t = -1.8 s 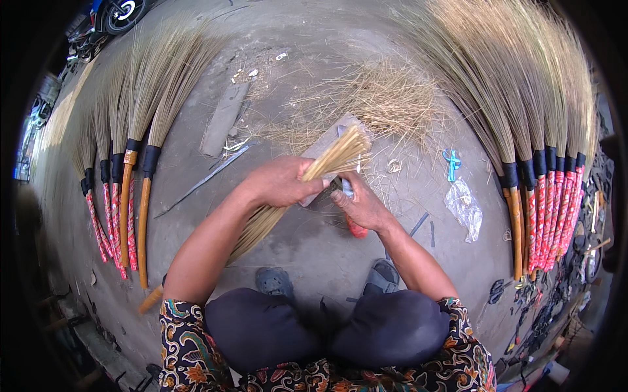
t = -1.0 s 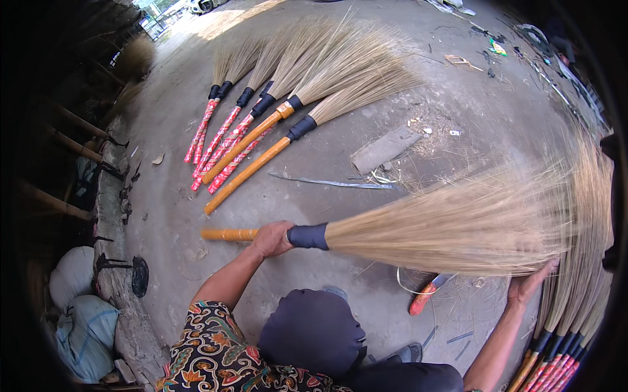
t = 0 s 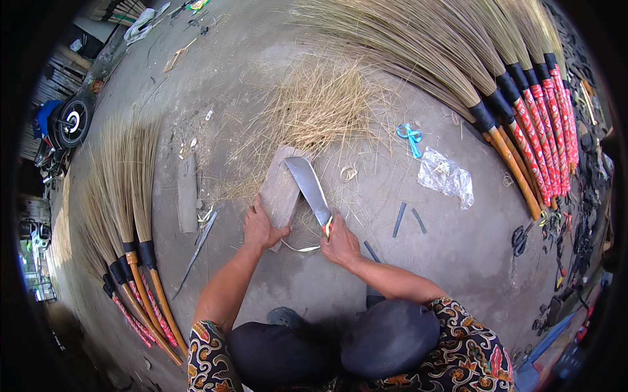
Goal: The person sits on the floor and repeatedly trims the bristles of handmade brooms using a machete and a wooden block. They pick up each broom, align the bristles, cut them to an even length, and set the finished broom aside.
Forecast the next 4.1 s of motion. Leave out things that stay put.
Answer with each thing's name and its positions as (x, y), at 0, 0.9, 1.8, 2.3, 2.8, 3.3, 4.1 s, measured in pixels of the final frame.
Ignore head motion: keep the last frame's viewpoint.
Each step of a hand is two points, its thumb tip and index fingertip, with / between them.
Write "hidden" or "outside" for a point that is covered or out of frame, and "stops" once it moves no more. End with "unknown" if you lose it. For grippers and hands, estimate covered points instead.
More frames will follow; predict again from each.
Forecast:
grass broom with red patterned handle: (483, 80) (483, 80) (483, 80) (477, 82) (516, 47) outside (275, 239)
machete with red-orange handle: (314, 196) (276, 108) (430, 202) stops
rectangular wooden block: (281, 194) (245, 228) (341, 155) (343, 161) (345, 152) (332, 168) (332, 168)
pile of straw clippings: (324, 106) (243, 119) (223, 126) stops
pale yellow binding strip: (302, 248) (277, 166) (278, 144) stops
left hand: (288, 231)/(254, 196) (250, 267)/(223, 241) (329, 195)/(316, 158) (332, 202)/(317, 164) (338, 190)/(317, 157) (325, 179)/(305, 139) (333, 154)/(321, 153)
right hand: (322, 238)/(337, 209) (271, 134)/(282, 124) (487, 121)/(503, 113) (487, 112)/(499, 97) (512, 77)/(533, 55) (492, 20)/outside (278, 221)/(288, 186)

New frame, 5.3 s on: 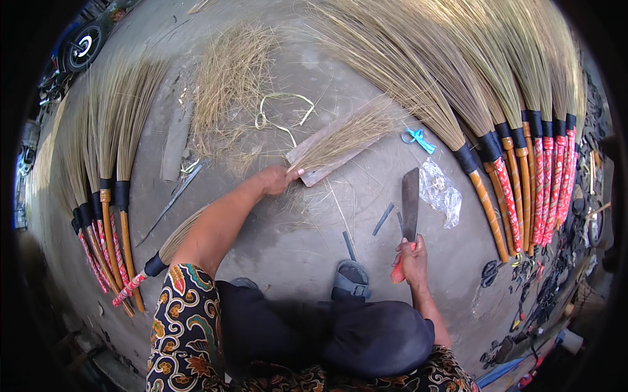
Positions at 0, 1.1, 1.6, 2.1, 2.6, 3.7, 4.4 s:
machete with red-orange handle: (409, 220) (342, 163) (356, 143) (342, 170) (345, 165) (344, 178) (349, 182)
right hand: (403, 240)/(403, 241) (354, 186)/(361, 189) (359, 184)/(362, 187) (355, 187)/(361, 193) (355, 193)/(360, 198) (347, 204)/(350, 210) (346, 210)/(348, 215)

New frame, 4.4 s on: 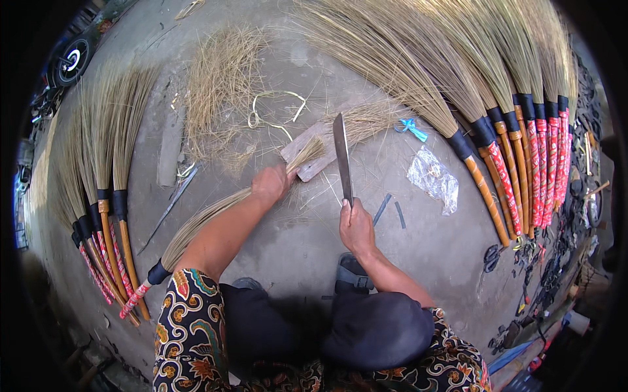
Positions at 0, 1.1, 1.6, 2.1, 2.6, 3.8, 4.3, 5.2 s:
grass broom with red patterned handle: (189, 232) (184, 239) (183, 234) (175, 230) (178, 234) (188, 248) (116, 189) (139, 181)
machete with red-orange handle: (344, 173) (343, 155) (343, 138) (341, 158) (348, 144) (346, 173) stops
left hand: (297, 172)/(280, 175) (296, 172)/(277, 174) (292, 167)/(274, 169) (280, 154)/(261, 160) (285, 161)/(267, 165) (171, 287)/(151, 262) (131, 239)/(117, 234) (153, 241)/(141, 229)
right hand: (343, 202)/(346, 208) (352, 182)/(359, 187) (350, 175)/(354, 180) (351, 175)/(356, 186) (346, 182)/(349, 183) (297, 151)/(288, 144) (352, 109)/(344, 104) (410, 167)/(429, 156)

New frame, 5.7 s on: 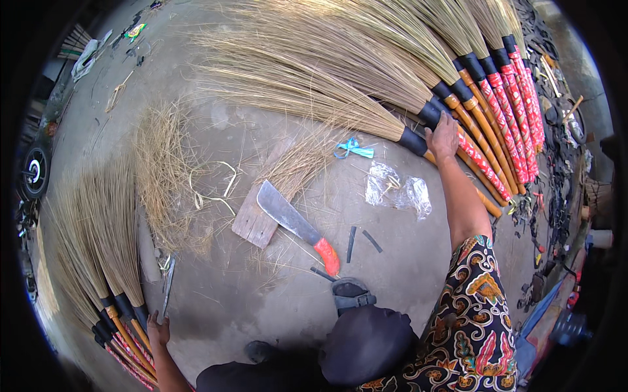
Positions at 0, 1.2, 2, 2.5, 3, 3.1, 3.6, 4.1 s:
grass broom with red patterned handle: (408, 99) (309, 69) (207, 307) (196, 326) (186, 330) stops
machete with red-orange handle: (298, 224) (298, 224) (302, 230) (304, 234) (327, 229) (302, 227) (276, 226) (275, 220)
left hand: (165, 319)/(154, 312) (249, 244)/(247, 216) (243, 228)/(229, 231) (252, 249)/(242, 248) (252, 227)/(247, 233) (253, 227)/(249, 234) (253, 227)/(248, 233) (256, 233)/(245, 239)
right hand: (429, 131)/(445, 112) (386, 40)/(328, 31) (242, 189)/(242, 170) (299, 239)/(312, 219) (336, 254)/(338, 254) (327, 252)/(330, 248) (303, 244)/(310, 241) (302, 235)/(311, 234)

